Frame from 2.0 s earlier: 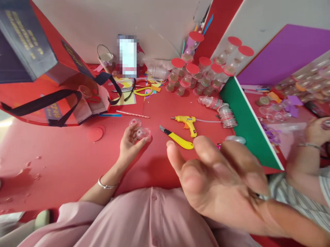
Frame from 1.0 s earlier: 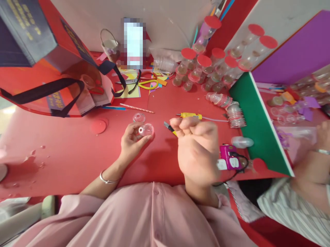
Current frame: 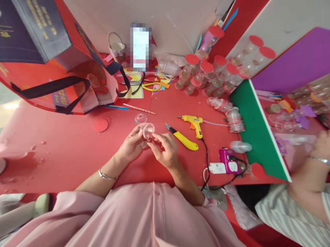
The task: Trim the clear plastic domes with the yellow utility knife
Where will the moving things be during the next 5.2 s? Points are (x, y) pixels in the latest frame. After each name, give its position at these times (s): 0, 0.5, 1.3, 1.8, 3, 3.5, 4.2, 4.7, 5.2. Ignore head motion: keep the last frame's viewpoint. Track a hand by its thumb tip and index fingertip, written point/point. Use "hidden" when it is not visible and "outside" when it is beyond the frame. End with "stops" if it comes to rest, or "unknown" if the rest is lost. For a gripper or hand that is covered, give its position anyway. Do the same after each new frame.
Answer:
clear plastic dome: (148, 131) (148, 132) (148, 136) (148, 137) (149, 135) (151, 138) (151, 137) (152, 138) (150, 135)
left hand: (145, 131)/(149, 125) (146, 132)/(148, 126) (149, 134)/(148, 135) (149, 133)/(148, 136) (152, 136)/(149, 135) (152, 137)/(152, 141) (149, 141)/(153, 133) (148, 136)/(152, 131) (153, 138)/(151, 128)
right hand: (150, 142)/(151, 134) (153, 141)/(148, 137) (155, 140)/(153, 140) (154, 142)/(150, 143) (156, 142)/(151, 143) (156, 143)/(153, 143) (170, 149)/(167, 148) (206, 206)/(208, 215) (165, 130)/(161, 136)

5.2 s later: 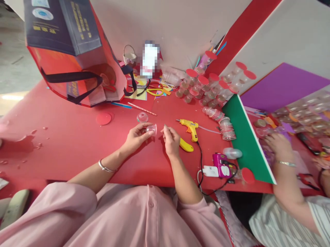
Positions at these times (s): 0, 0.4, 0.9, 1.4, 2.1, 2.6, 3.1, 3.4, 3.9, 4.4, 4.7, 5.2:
right hand: (165, 126)/(161, 133) (159, 129)/(157, 136) (160, 131)/(156, 131) (159, 132)/(155, 133) (158, 134)/(155, 135) (160, 131)/(155, 133) (158, 132)/(154, 136) (158, 132)/(154, 136) (158, 131)/(154, 131) (158, 132)/(156, 131) (159, 131)/(157, 130) (160, 132)/(156, 133)

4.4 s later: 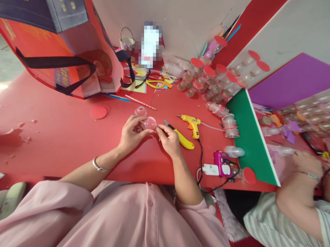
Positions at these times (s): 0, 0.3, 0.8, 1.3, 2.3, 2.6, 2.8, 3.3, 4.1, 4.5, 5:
clear plastic dome: (150, 124) (150, 124) (151, 127) (151, 128) (194, 188) (194, 192) (200, 198) (199, 195) (200, 195) (197, 191) (199, 196)
left hand: (153, 130)/(148, 119) (153, 130)/(148, 119) (154, 132)/(151, 121) (154, 133)/(152, 122) (197, 197)/(199, 184) (202, 206)/(196, 189) (206, 209)/(198, 191) (202, 207)/(197, 190) (201, 202)/(202, 184) (201, 199)/(200, 185) (198, 202)/(202, 189)
right hand: (157, 128)/(155, 127) (158, 128)/(156, 126) (159, 129)/(155, 130) (159, 130)/(155, 134) (202, 196)/(196, 196) (204, 200)/(200, 197) (207, 206)/(203, 213) (209, 207)/(200, 205) (213, 204)/(212, 213) (203, 207)/(198, 202) (207, 206)/(207, 217)

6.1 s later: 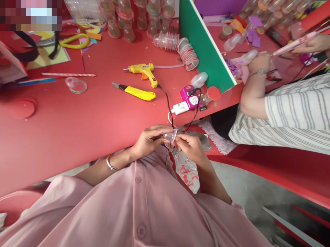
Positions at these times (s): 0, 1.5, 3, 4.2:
clear plastic dome: (171, 136) (101, 95) (100, 104) (99, 101)
left hand: (170, 141)/(174, 131) (91, 93)/(102, 90) (88, 91)/(101, 98) (92, 94)/(101, 95)
right hand: (174, 137)/(172, 143) (110, 76)/(110, 80) (106, 96)/(104, 97) (105, 92)/(103, 93)

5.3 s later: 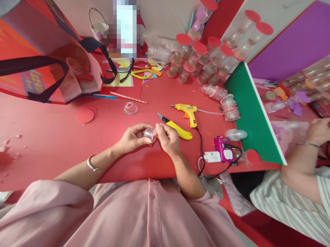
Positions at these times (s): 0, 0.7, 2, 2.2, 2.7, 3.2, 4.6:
right hand: (157, 125)/(156, 137) (156, 131)/(155, 137) (156, 127)/(152, 123) (156, 127)/(152, 125) (157, 127)/(154, 128) (158, 127)/(155, 128) (157, 127)/(158, 138)

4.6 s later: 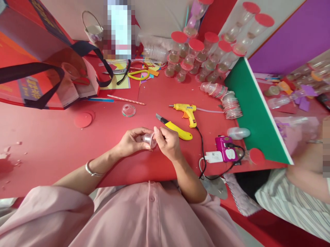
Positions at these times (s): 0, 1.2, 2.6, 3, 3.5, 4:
clear plastic dome: (150, 139) (148, 137) (145, 134) (147, 134) (146, 134) (151, 137)
left hand: (150, 147)/(153, 133) (146, 147)/(148, 131) (150, 142)/(147, 130) (150, 144)/(148, 130) (151, 144)/(148, 128) (150, 148)/(150, 132)
right hand: (155, 129)/(156, 140) (156, 129)/(154, 141) (151, 132)/(148, 129) (154, 131)/(150, 130) (150, 131)/(148, 133) (158, 129)/(157, 137)

